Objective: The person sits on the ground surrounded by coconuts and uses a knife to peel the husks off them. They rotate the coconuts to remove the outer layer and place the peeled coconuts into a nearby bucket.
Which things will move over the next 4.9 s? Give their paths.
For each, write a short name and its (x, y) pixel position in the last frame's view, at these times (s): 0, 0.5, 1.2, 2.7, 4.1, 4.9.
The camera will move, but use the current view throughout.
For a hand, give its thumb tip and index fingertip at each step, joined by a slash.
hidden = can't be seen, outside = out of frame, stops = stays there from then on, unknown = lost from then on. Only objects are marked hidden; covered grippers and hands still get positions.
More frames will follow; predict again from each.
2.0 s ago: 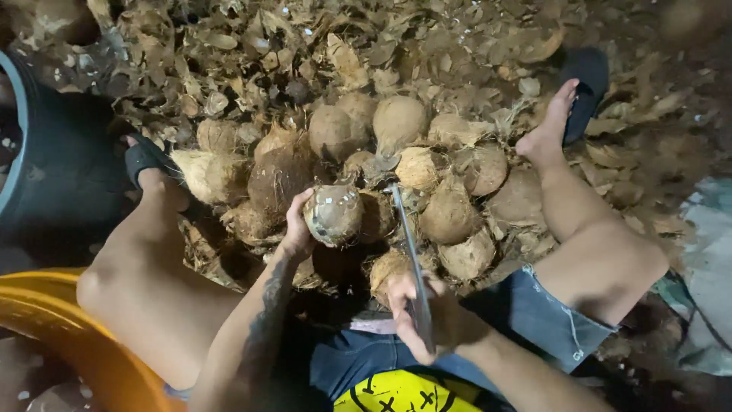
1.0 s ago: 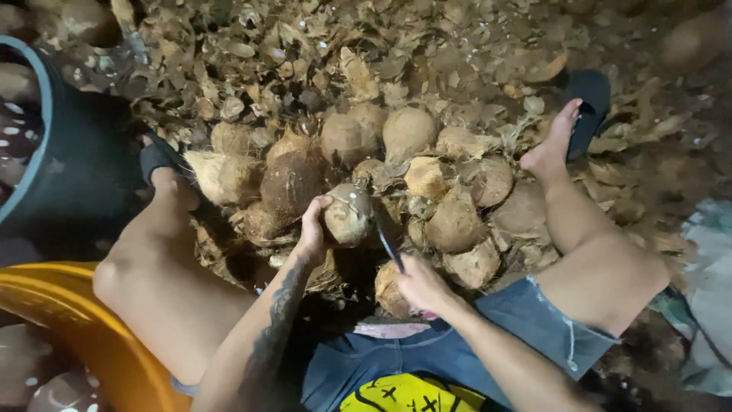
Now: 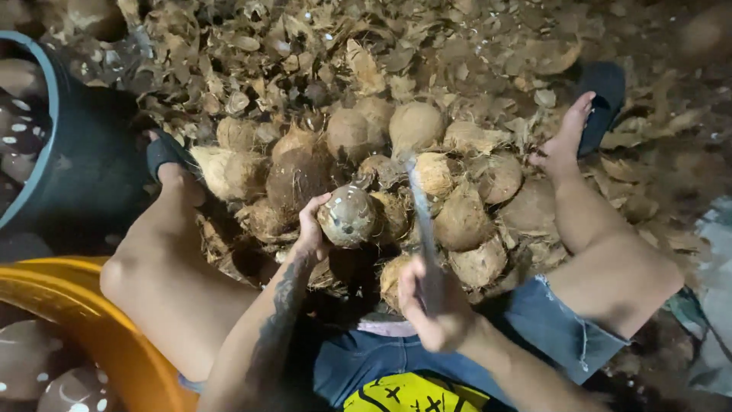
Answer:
partly shelled coconut: (347, 216) (342, 215) (348, 207) (351, 219) (361, 202) (358, 205)
curved knife with pink handle: (428, 246) (407, 250) (437, 246) (432, 228) (409, 232) (398, 240)
left hand: (329, 190)/(345, 198) (322, 198)/(337, 190) (327, 191)/(339, 186) (346, 192)/(340, 193) (354, 169)/(352, 182) (357, 174)/(355, 178)
right hand: (401, 283)/(405, 302) (398, 279)/(397, 283) (407, 288)/(411, 300) (411, 263)/(416, 273) (406, 240)/(399, 254) (389, 264)/(388, 255)

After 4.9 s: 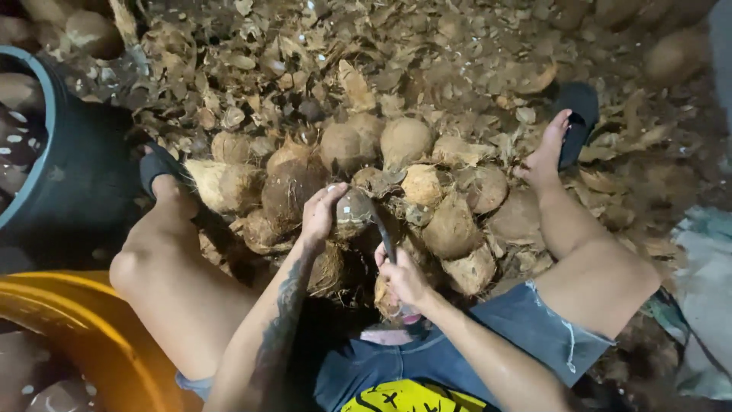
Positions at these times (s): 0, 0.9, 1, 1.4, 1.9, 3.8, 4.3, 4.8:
curved knife with pink handle: (389, 247) (434, 276) (380, 243) (423, 261) (408, 241) (469, 332) (417, 273) (402, 244)
left hand: (350, 183)/(347, 188) (341, 182)/(342, 185) (342, 183)/(342, 185) (337, 185)/(342, 187) (335, 195)/(341, 194) (329, 191)/(331, 200) (334, 191)/(330, 195) (336, 198)/(337, 197)
right hand: (380, 270)/(379, 262) (401, 282)/(401, 289) (399, 279)/(398, 275) (407, 277)/(416, 292) (401, 251)/(401, 256) (385, 266)/(385, 267) (393, 295)/(389, 295) (392, 262)/(392, 263)

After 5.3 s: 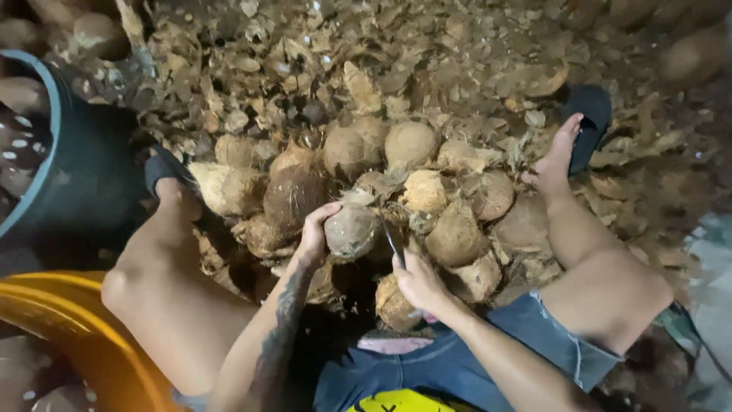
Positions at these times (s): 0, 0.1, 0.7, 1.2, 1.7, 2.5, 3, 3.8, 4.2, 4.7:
curved knife with pink handle: (398, 252) (400, 251) (391, 270) (404, 244) (403, 250) (386, 256) (439, 314) (385, 259) (405, 263) (396, 251)
left hand: (339, 203)/(345, 201) (340, 203)/(345, 205) (346, 201)/(355, 196) (346, 193)/(346, 191) (345, 195)/(346, 192) (348, 197)/(352, 198) (344, 197)/(333, 194) (355, 200)/(342, 194) (364, 234)/(336, 201) (360, 238)/(337, 204)
right hand: (393, 266)/(394, 278) (393, 267)/(394, 278) (388, 295)/(387, 290) (394, 271)/(388, 265) (401, 271)/(401, 273) (382, 275)/(382, 265) (389, 284)/(383, 290) (372, 283)/(379, 291) (395, 283)/(392, 293) (391, 259)/(399, 275)

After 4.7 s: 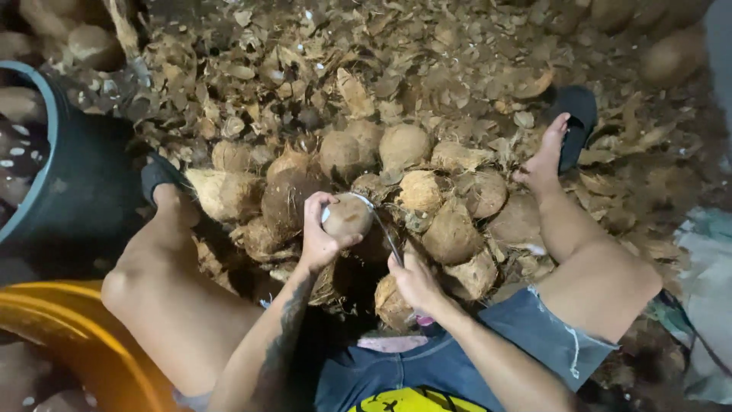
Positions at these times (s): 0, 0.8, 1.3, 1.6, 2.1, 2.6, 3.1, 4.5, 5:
partly shelled coconut: (347, 217) (347, 228) (344, 222) (341, 222) (343, 223) (341, 224) (342, 225) (339, 226) (339, 233)
curved knife with pink handle: (395, 250) (405, 250) (427, 238) (387, 256) (396, 255) (387, 251) (390, 257) (408, 240) (397, 243)
left hand: (359, 238)/(335, 205) (342, 222)/(339, 198) (359, 243)/(324, 190) (357, 240)/(325, 192) (350, 234)/(326, 198) (348, 232)/(322, 201) (349, 233)/(322, 199) (348, 229)/(326, 192) (356, 244)/(335, 204)
right hand: (390, 257)/(399, 273) (406, 276)/(406, 277) (414, 275)/(412, 274) (389, 278)/(385, 282) (384, 280)/(392, 279) (389, 275)/(391, 276) (376, 275)/(384, 269) (413, 271)/(414, 271) (406, 276)/(407, 276)

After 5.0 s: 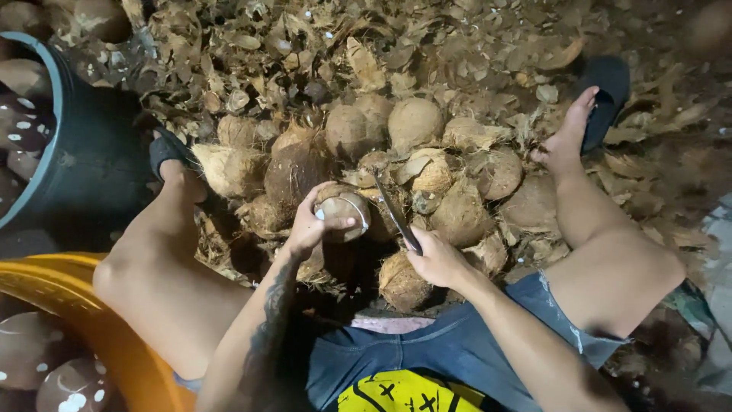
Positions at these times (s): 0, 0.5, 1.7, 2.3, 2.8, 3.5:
partly shelled coconut: (342, 213) (342, 212) (359, 205) (347, 199) (350, 202) (351, 203)
curved knife with pink handle: (401, 223) (401, 223) (398, 228) (422, 234) (391, 229) (397, 229)
left hand: (359, 225)/(338, 182) (353, 193)/(338, 185) (375, 211)/(363, 167) (342, 171)/(344, 173) (344, 166)/(348, 183) (346, 171)/(356, 186)
right hand: (410, 258)/(411, 257) (410, 259)/(411, 259) (384, 241)/(395, 254) (409, 273)/(397, 265) (387, 253)/(386, 255) (399, 246)/(400, 259)

